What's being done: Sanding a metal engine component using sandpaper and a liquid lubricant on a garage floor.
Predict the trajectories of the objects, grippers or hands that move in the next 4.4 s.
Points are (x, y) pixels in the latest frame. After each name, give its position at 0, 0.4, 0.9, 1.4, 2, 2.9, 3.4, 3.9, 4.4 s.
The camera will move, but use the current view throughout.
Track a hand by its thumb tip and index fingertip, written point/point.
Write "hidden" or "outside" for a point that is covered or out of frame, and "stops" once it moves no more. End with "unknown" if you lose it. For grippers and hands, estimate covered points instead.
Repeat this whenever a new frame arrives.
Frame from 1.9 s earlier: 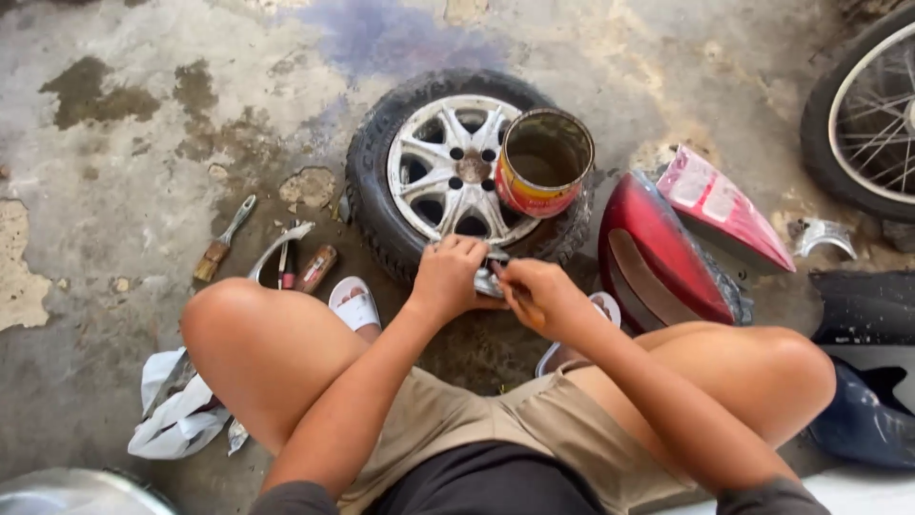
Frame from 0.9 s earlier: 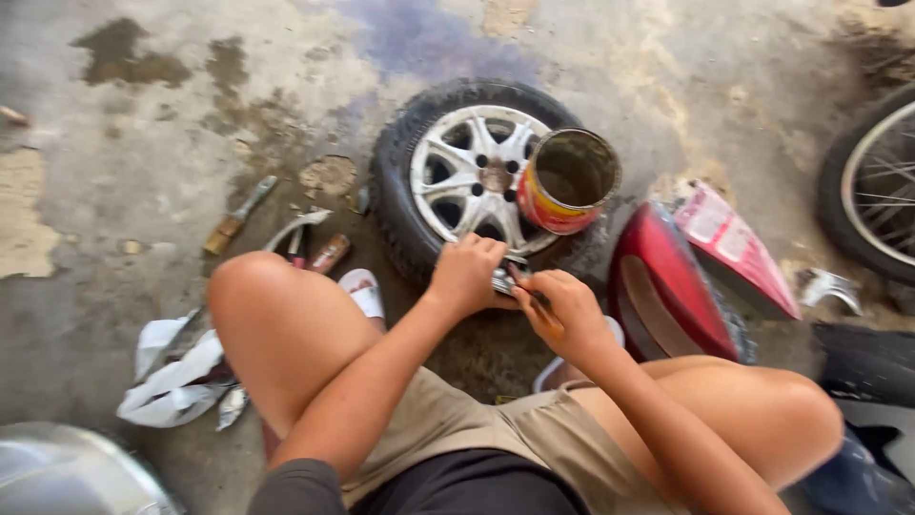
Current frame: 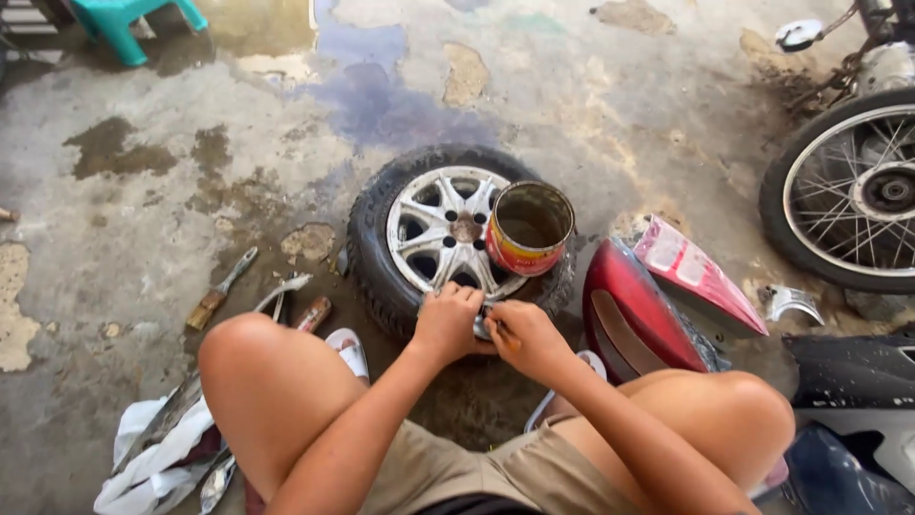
left hand: (491, 347)/(476, 301) (484, 329)/(477, 302) (482, 330)/(478, 300) (482, 334)/(474, 297) (485, 344)/(475, 300) (490, 334)/(474, 297) (491, 333)/(477, 297) (491, 344)/(478, 304) (489, 333)/(478, 303)

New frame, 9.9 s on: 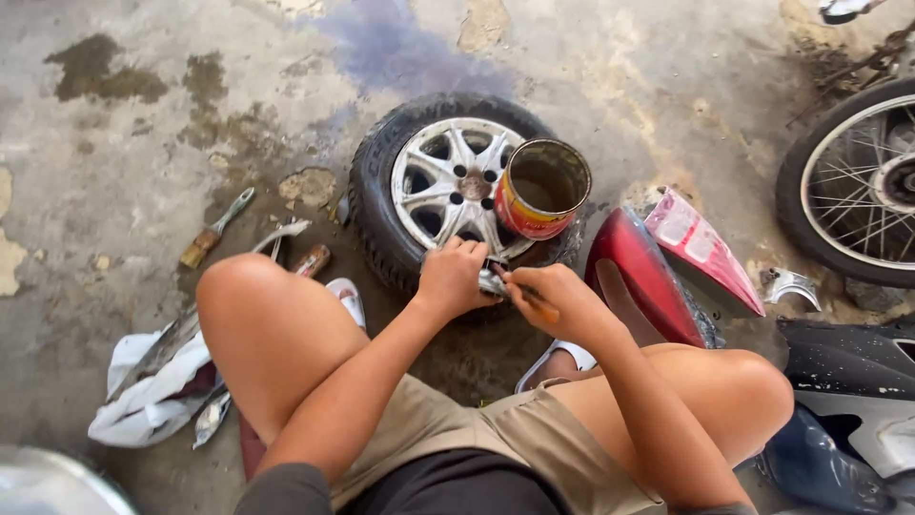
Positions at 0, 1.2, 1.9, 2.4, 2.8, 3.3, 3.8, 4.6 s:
orange-handled metal file: (526, 293) (505, 294) (503, 303) (508, 295) (511, 301) (515, 301) (520, 298) (496, 310)
right hand: (519, 295)/(517, 297) (492, 293)/(494, 289) (491, 293)/(491, 285) (502, 299)/(499, 282) (501, 295)/(500, 297) (505, 298)/(504, 299) (508, 299)/(503, 295) (490, 305)/(495, 309)

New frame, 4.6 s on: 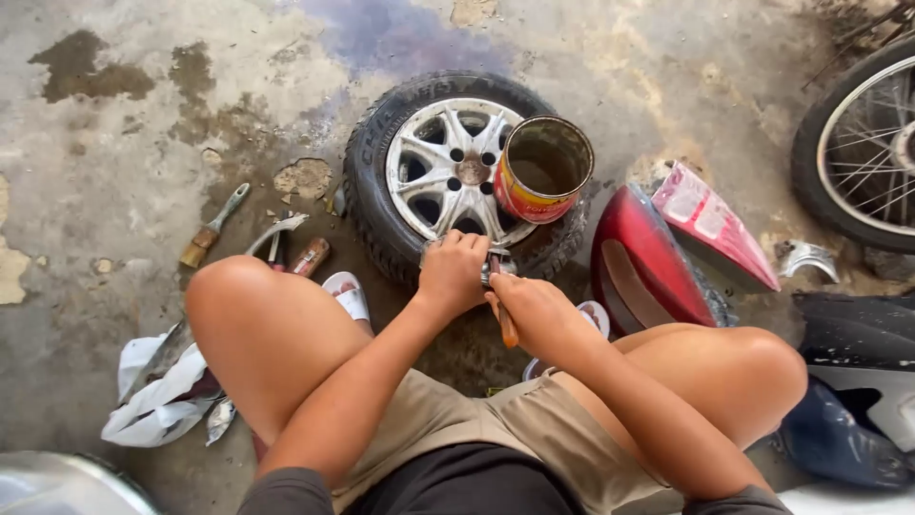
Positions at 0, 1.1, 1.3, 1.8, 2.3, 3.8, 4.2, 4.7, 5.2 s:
round silver metal part: (492, 267) (491, 270) (492, 265) (492, 266) (492, 263) (486, 256) (488, 258) (512, 284) (532, 301)
orange-handled metal file: (502, 305) (502, 298) (498, 295) (512, 287) (596, 259) (529, 261) (529, 266) (530, 275) (542, 285)
left hand: (492, 277)/(483, 249) (490, 277)/(483, 253) (486, 278)/(481, 251) (494, 286)/(484, 249) (492, 290)/(481, 235) (494, 278)/(481, 228) (493, 277)/(482, 230) (502, 297)/(507, 256) (517, 301)/(528, 275)
right hand: (496, 299)/(501, 304) (493, 294)/(502, 291) (490, 296)/(500, 293) (503, 283)/(511, 282) (584, 255)/(567, 253) (523, 261)/(505, 256) (532, 243)/(514, 238) (534, 284)/(537, 285) (548, 292)/(550, 299)

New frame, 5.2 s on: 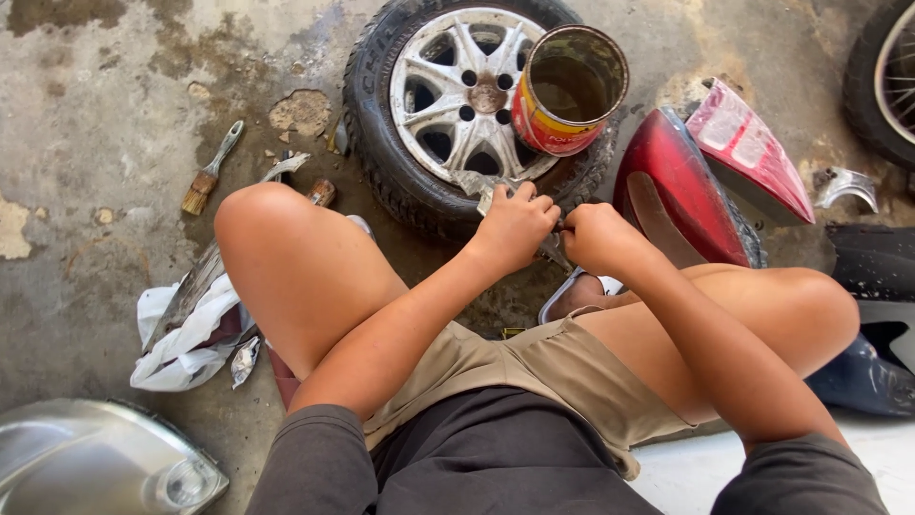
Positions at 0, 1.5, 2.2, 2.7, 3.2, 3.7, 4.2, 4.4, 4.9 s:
round silver metal part: (550, 242) (556, 248) (552, 248) (546, 241) (517, 192) (512, 174) (514, 189) (516, 209) (525, 229)
orange-handled metal file: (562, 225) (575, 237) (567, 227) (566, 231) (610, 221) (591, 201) (583, 212) (570, 218) (554, 223)
left hand: (534, 242)/(547, 214) (536, 258)/(551, 219) (534, 256)/(549, 216) (533, 256)/(542, 211) (522, 215)/(506, 167) (522, 193)/(504, 150) (520, 212)/(511, 163) (520, 227)/(522, 175) (517, 246)/(533, 201)
right hand: (568, 232)/(569, 239) (588, 251)/(587, 257) (575, 241)/(577, 247) (576, 244)/(591, 260) (616, 224)/(606, 230) (595, 209)/(587, 211) (587, 219)/(580, 218) (579, 226)/(570, 231) (567, 230)/(562, 241)

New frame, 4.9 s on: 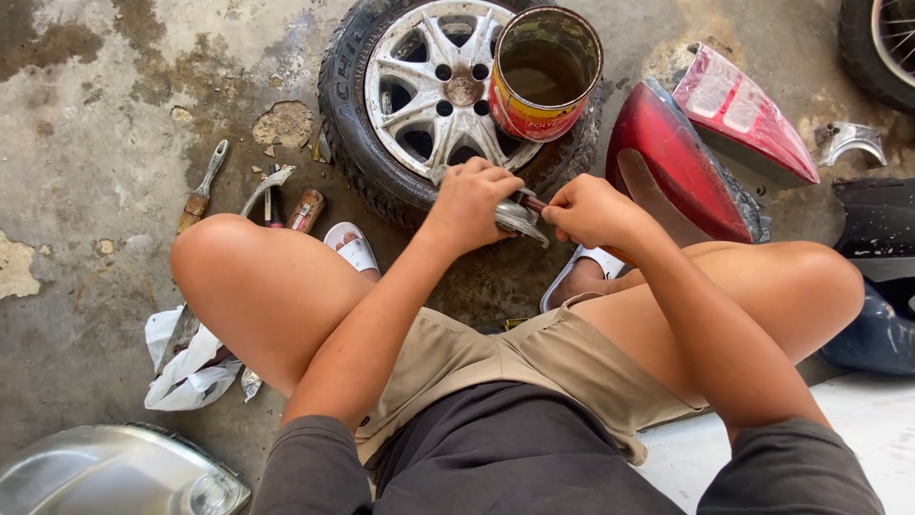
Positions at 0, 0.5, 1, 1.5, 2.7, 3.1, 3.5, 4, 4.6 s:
round silver metal part: (515, 216) (515, 221) (525, 235) (515, 222) (489, 176) (498, 204) (498, 203) (496, 199) (486, 187)
orange-handled metal file: (543, 207) (544, 215) (539, 219) (532, 206) (545, 185) (552, 201) (551, 203) (549, 195) (530, 185)
left hand: (508, 234)/(519, 186) (508, 236)/(519, 189) (512, 247)/(527, 206) (504, 236)/(516, 193) (494, 193)/(482, 148) (490, 216)/(491, 169) (491, 218)/(490, 169) (490, 213)/(489, 165) (487, 207)/(482, 158)
right hand: (556, 214)/(553, 225) (544, 216)/(546, 236) (543, 220)/(543, 230) (541, 216)/(544, 227) (562, 205)/(561, 196) (576, 215)/(571, 207) (569, 225)/(565, 209) (567, 213)/(562, 207) (546, 191)/(537, 190)

